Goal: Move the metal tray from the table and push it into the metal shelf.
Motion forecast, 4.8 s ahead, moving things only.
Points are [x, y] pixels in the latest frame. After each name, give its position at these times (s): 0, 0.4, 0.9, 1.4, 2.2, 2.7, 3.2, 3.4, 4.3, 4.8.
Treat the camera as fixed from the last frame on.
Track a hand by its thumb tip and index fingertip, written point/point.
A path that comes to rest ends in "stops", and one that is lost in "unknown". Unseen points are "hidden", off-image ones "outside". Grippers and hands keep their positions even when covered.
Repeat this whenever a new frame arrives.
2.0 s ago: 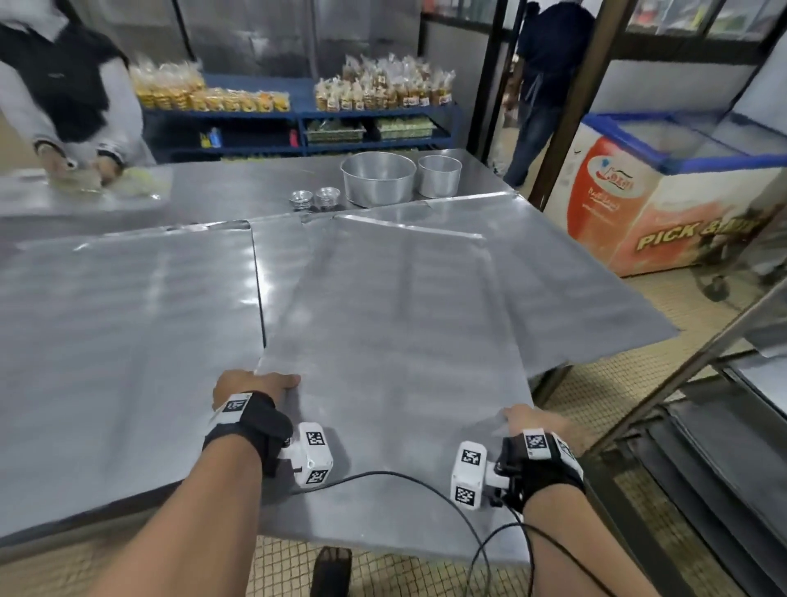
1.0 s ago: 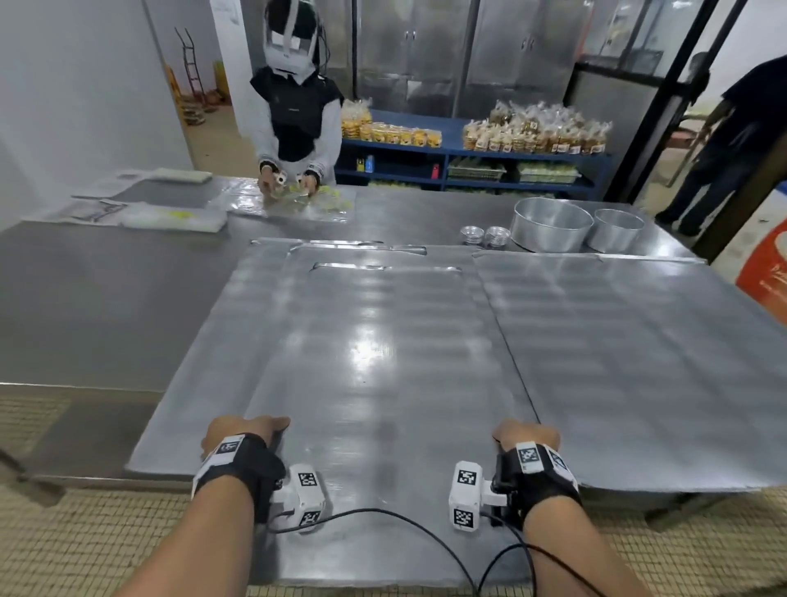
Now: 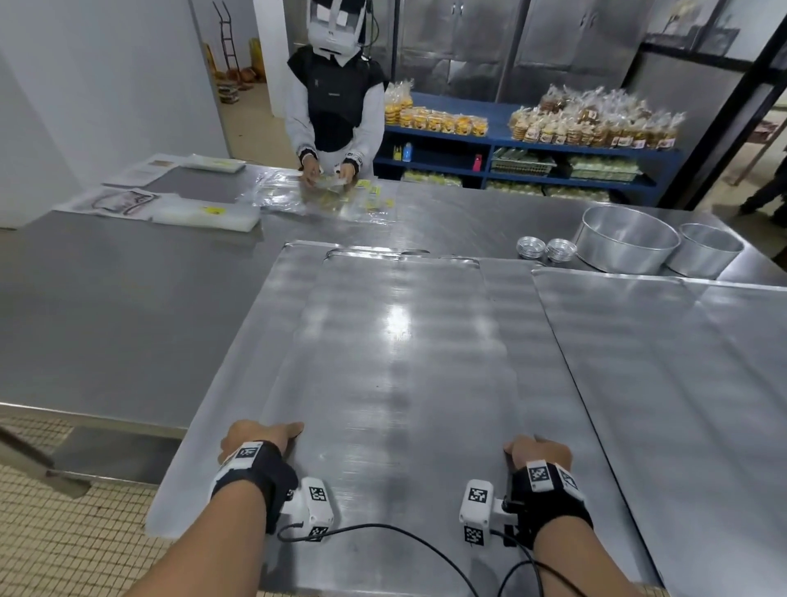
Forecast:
flat metal baking tray: [400, 391] [402, 385] [392, 381] [375, 397] [562, 556] outside outside outside outside outside
left hand: [305, 426]/[269, 437] [304, 421]/[253, 435] [299, 408]/[276, 424] [280, 386]/[250, 392] [449, 437]/[423, 429] [695, 595]/[653, 562] outside outside outside outside
right hand: [516, 454]/[517, 446] [497, 433]/[524, 447] [484, 433]/[502, 453] [480, 475]/[494, 489] outside outside unknown

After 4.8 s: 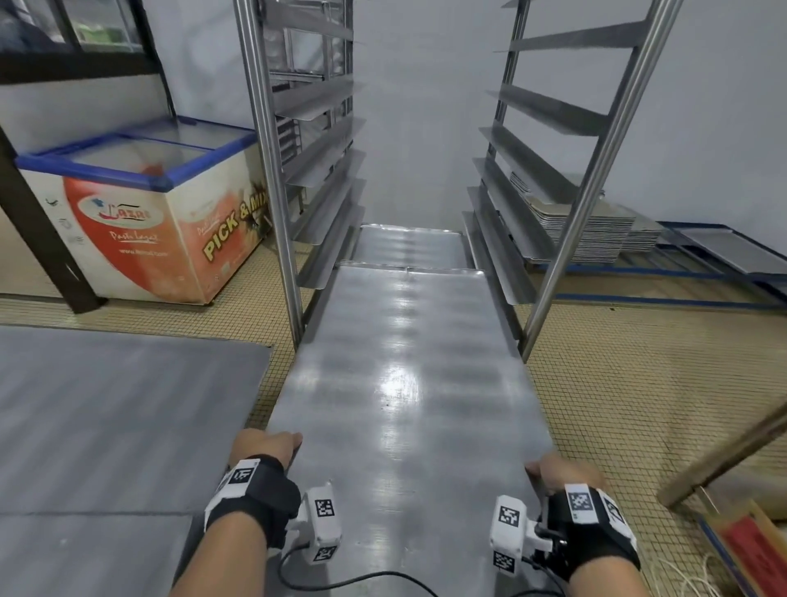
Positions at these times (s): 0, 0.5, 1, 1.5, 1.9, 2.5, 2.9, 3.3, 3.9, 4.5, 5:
flat metal baking tray: [408, 409] [420, 332] [420, 291] [418, 288] [418, 294] [420, 297] [422, 277] [422, 255] [426, 235] [423, 236] [414, 259]
left hand: [302, 442]/[273, 448] [325, 377]/[300, 391] [336, 336]/[315, 347] [338, 326]/[316, 335] [378, 357]/[347, 359] [366, 424]/[384, 372] [366, 394]/[387, 350] [371, 367]/[389, 324] [374, 333]/[393, 301] [378, 341]/[384, 305] [275, 430]/[272, 412]
right hand: [530, 470]/[540, 483] [512, 397]/[521, 402] [501, 359]/[508, 360] [499, 345]/[514, 351] [475, 350]/[499, 353] [467, 430]/[454, 377] [465, 399]/[452, 355] [455, 368]/[448, 329] [455, 338]/[447, 307] [444, 338]/[447, 301] [332, 386]/[338, 377]

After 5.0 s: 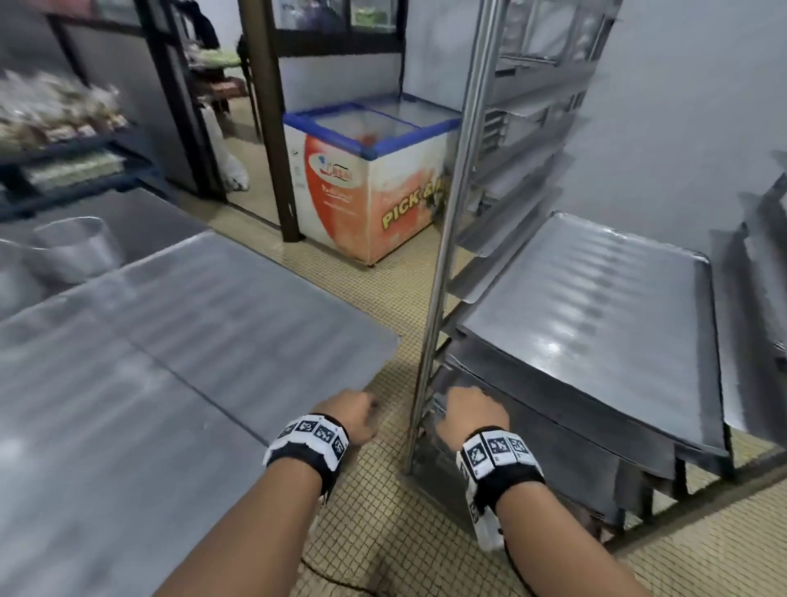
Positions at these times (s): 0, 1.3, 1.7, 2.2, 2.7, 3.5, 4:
flat metal baking tray: [105, 443] [21, 494] outside outside outside outside outside
left hand: [376, 426]/[380, 406] outside outside outside unknown
right hand: [444, 414]/[454, 406] [194, 482]/[247, 430] [164, 529]/[236, 464] outside outside outside outside

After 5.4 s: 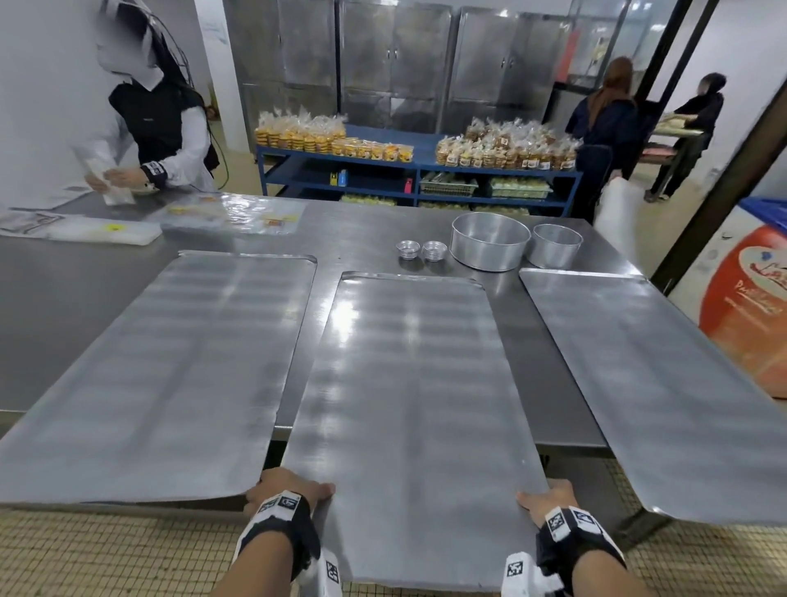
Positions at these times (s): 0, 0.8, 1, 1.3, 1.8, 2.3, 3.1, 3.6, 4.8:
flat metal baking tray: [414, 406] [419, 402] [421, 423] [423, 444] [424, 457] [421, 468] [476, 544] outside outside
left hand: [340, 487]/[296, 498] [339, 478]/[294, 480] [343, 504]/[297, 511] [334, 501]/[297, 517] [330, 485]/[306, 495] [323, 456]/[296, 469] [372, 433]/[355, 417] [592, 557]/[564, 530] outside
right hand: [515, 504]/[532, 502] [538, 482]/[560, 481] [542, 499]/[542, 511] [532, 507]/[549, 506] [526, 493]/[537, 502] [540, 490]/[555, 505] outside unknown

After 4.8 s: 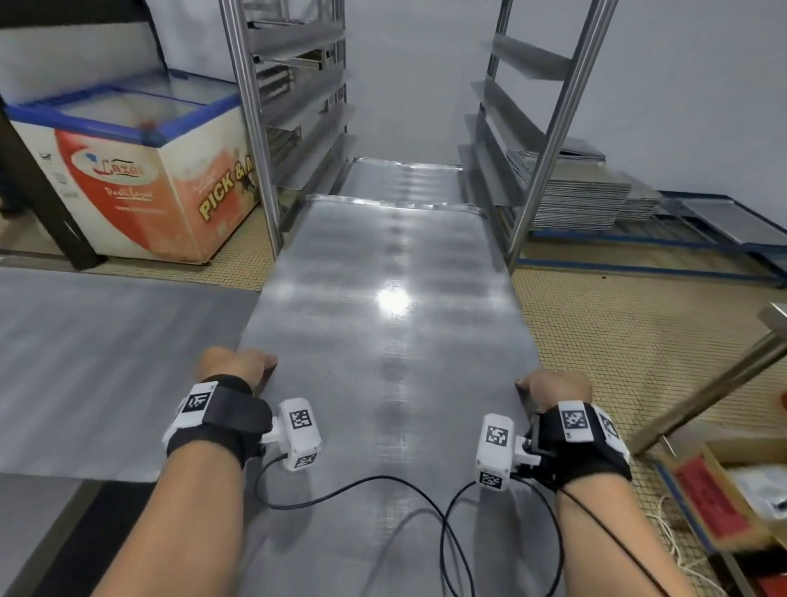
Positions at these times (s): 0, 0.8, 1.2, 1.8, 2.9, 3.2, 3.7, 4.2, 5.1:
flat metal baking tray: [393, 367] [362, 228] [380, 193] [387, 190] [367, 164] [375, 143] [389, 121] [402, 118] [296, 148]
left hand: [279, 361]/[256, 367] [296, 270]/[273, 275] [312, 243]/[289, 247] [322, 232]/[298, 235] [332, 316]/[352, 265] [337, 288]/[358, 243] [346, 254]/[365, 217] [349, 239]/[369, 206] [321, 276]/[320, 261]
right hand: [522, 389]/[532, 391] [488, 298]/[492, 303] [483, 267]/[494, 273] [474, 239]/[495, 247] [434, 325]/[423, 279] [424, 296]/[422, 254] [431, 258]/[424, 227] [427, 242]/[425, 215] [370, 255]/[372, 230]

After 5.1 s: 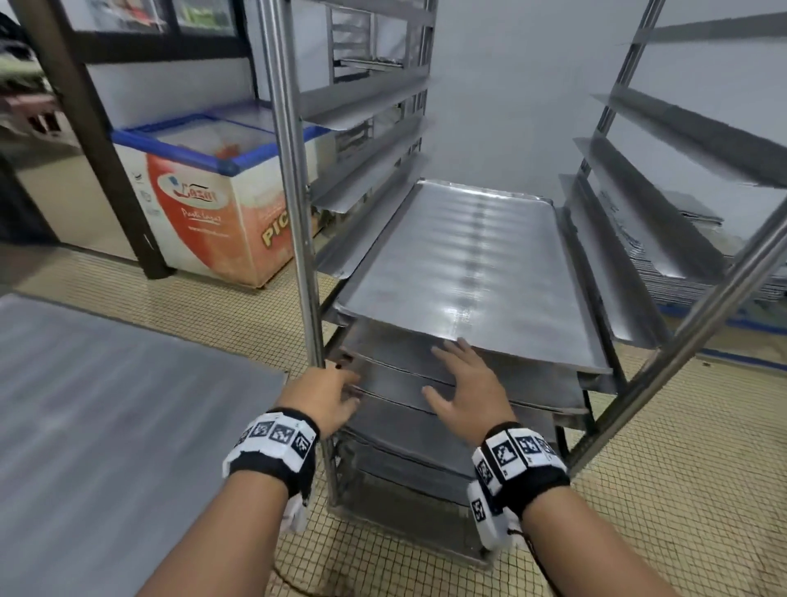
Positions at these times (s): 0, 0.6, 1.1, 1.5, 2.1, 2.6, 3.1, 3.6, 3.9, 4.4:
flat metal baking tray: [105, 431] [26, 438] [73, 447] [103, 449] [47, 525] outside hidden hidden hidden hidden
left hand: [357, 395]/[360, 368] [143, 532]/[96, 517] [176, 575]/[105, 569] [153, 593]/outside outside outside unknown
right hand: [425, 384]/[433, 343] [251, 451]/[251, 418] [233, 428]/[247, 383] [247, 446]/[275, 383] [220, 506]/[261, 425] outside/[199, 551] outside unknown

